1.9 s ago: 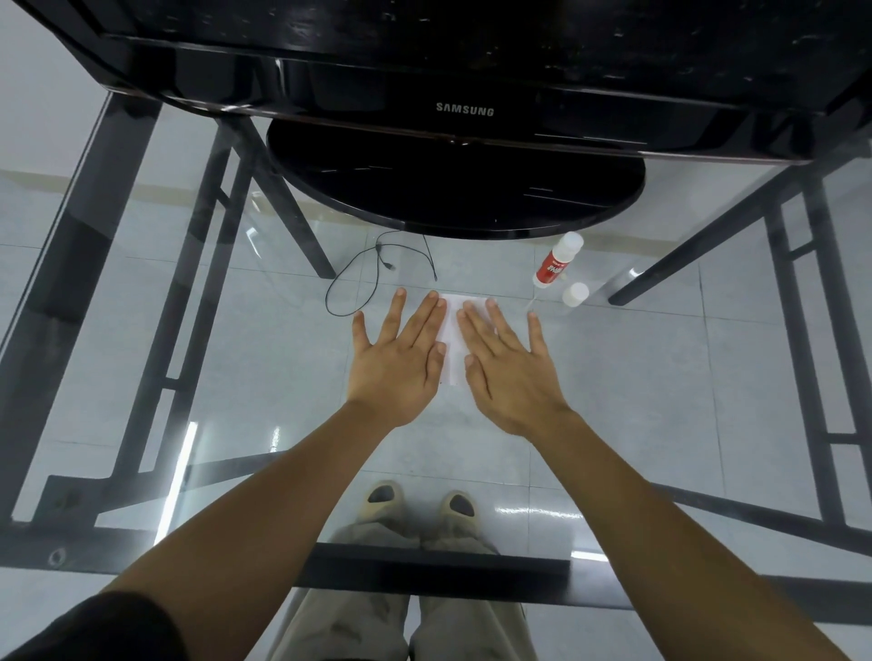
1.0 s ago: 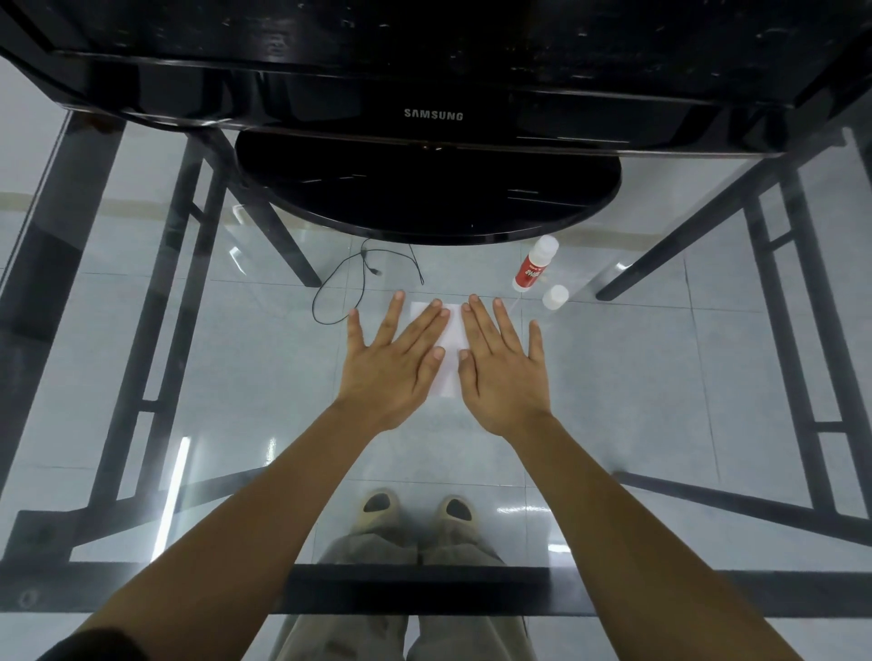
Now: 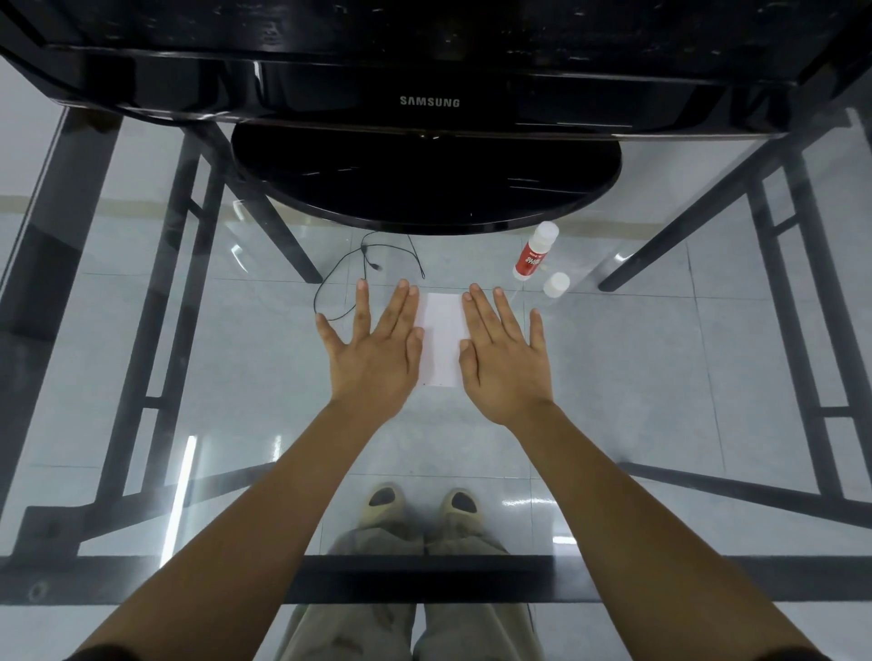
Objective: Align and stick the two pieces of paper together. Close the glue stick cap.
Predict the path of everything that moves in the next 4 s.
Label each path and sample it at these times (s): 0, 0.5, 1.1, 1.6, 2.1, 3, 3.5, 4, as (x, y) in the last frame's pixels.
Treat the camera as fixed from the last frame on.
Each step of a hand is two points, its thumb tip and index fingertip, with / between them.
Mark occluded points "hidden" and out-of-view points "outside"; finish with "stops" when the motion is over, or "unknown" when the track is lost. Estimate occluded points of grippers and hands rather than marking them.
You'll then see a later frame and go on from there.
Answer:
red and white glue stick: (534, 252) (534, 252) (534, 252) (534, 252) (534, 252) (475, 252) (422, 234) (451, 232)
left hand: (417, 332)/(411, 285) (397, 358)/(382, 309) (431, 331)/(417, 287) (445, 307)/(428, 259) (545, 269)/(523, 232) (479, 268)/(470, 251) (428, 278)/(417, 260) (448, 275)/(440, 256)
right hand: (468, 337)/(474, 290) (467, 336)/(475, 290) (466, 336)/(478, 289) (519, 346)/(543, 303) (558, 349)/(596, 313) (565, 305)/(585, 273) (473, 230)/(475, 221) (452, 219)/(451, 217)

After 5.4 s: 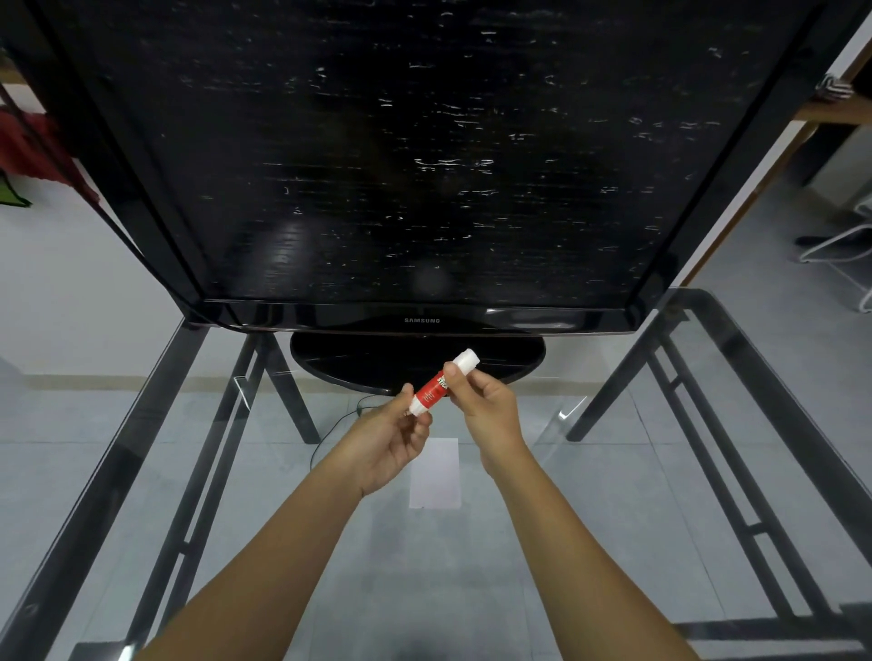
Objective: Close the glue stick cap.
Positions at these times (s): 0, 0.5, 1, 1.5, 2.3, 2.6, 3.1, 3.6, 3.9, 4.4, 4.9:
red and white glue stick: (443, 382) (444, 373) (447, 369) (449, 370) (451, 369) (443, 380) (431, 382) (434, 387) (441, 397) (445, 395) (460, 398)
white glue stick cap: hidden hidden hidden hidden hidden hidden hidden (496, 405) (482, 383) (474, 380) (489, 381)
left hand: (414, 385)/(430, 396) (405, 376)/(425, 386) (414, 380)/(433, 396) (418, 379)/(436, 394) (430, 380)/(432, 383) (445, 400)/(426, 374) (433, 401)/(415, 385) (437, 409)/(421, 392) (444, 418)/(429, 397) (447, 417)/(434, 391) (463, 423)/(447, 401)
right hand: (445, 364)/(437, 376) (447, 358)/(438, 368) (452, 355)/(442, 364) (452, 357)/(441, 365) (456, 355)/(447, 365) (450, 363)/(443, 372) (506, 421)/(505, 392) (494, 400)/(499, 383) (482, 382)/(481, 366) (474, 380)/(472, 364) (475, 383)/(474, 379)

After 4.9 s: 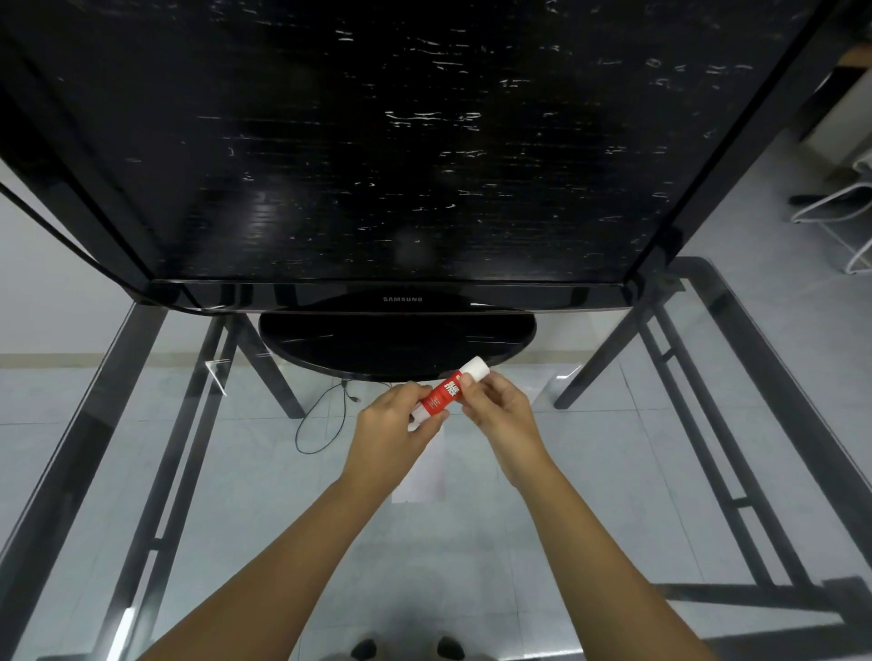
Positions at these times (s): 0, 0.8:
red and white glue stick: (444, 393) (477, 403)
white glue stick cap: (476, 369) (483, 393)
left hand: (447, 420)/(429, 396) (385, 418)/(370, 389)
right hand: (460, 378)/(460, 370) (475, 404)/(473, 406)

